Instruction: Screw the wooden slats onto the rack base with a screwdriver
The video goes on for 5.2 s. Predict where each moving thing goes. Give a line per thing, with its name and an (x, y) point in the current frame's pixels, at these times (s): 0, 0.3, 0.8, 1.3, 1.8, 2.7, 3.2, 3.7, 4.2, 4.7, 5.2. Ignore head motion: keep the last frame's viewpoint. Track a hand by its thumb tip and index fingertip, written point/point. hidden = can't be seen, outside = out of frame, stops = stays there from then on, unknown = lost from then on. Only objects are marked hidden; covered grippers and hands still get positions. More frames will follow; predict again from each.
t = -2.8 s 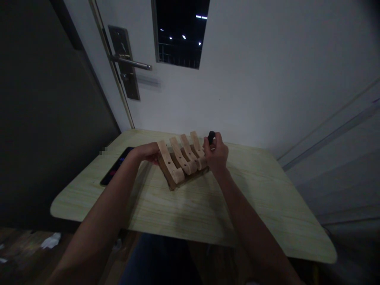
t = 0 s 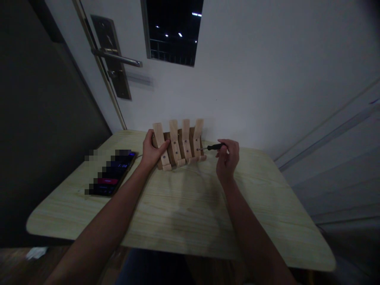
right hand: (224, 147)/(218, 143) (218, 147)/(218, 147) (214, 151)/(217, 145) (211, 152)/(217, 141) (209, 152)/(215, 142) (210, 152)/(214, 142) (211, 151)/(218, 142) (208, 153)/(213, 145) stops

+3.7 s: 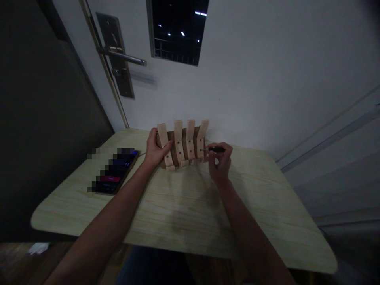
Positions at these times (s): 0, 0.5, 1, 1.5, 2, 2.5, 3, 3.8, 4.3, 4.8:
right hand: (210, 152)/(215, 145) (209, 151)/(217, 143) (211, 151)/(219, 139) (209, 152)/(216, 143) (211, 151)/(218, 142) (215, 150)/(224, 139) stops

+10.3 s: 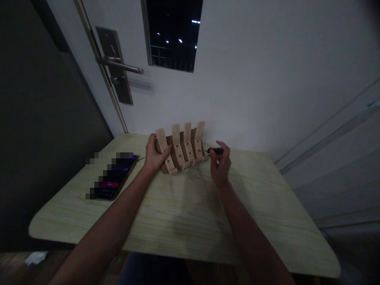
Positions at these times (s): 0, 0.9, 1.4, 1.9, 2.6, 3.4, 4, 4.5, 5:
right hand: (212, 153)/(216, 143) (212, 152)/(217, 147) (204, 156)/(204, 153) (207, 155)/(204, 154) (206, 154)/(203, 156) (205, 154)/(204, 152) (204, 153)/(207, 154) (214, 151)/(214, 152) (208, 154)/(210, 153)

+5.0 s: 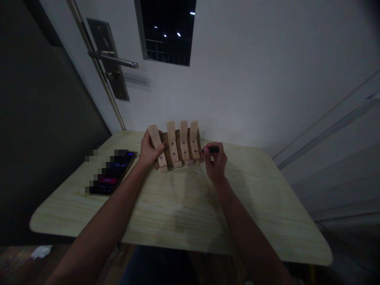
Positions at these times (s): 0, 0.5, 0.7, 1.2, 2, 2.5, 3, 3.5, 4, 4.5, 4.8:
right hand: (205, 149)/(207, 149) (204, 151)/(205, 149) (202, 151)/(204, 149) (212, 153)/(207, 145) (208, 151)/(204, 142) (206, 152)/(207, 142) (209, 152)/(212, 140) stops

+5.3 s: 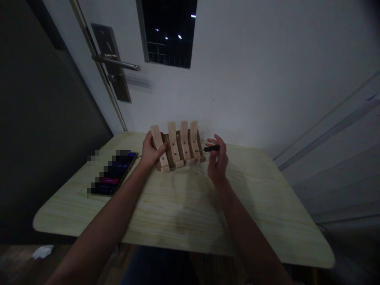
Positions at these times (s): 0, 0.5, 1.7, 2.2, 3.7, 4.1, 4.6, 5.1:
right hand: (213, 151)/(215, 137) (215, 150)/(214, 141) (206, 154)/(207, 139) (203, 153)/(205, 142) (202, 151)/(204, 142) (206, 154)/(209, 140) (210, 154)/(207, 140) (212, 152)/(211, 139)

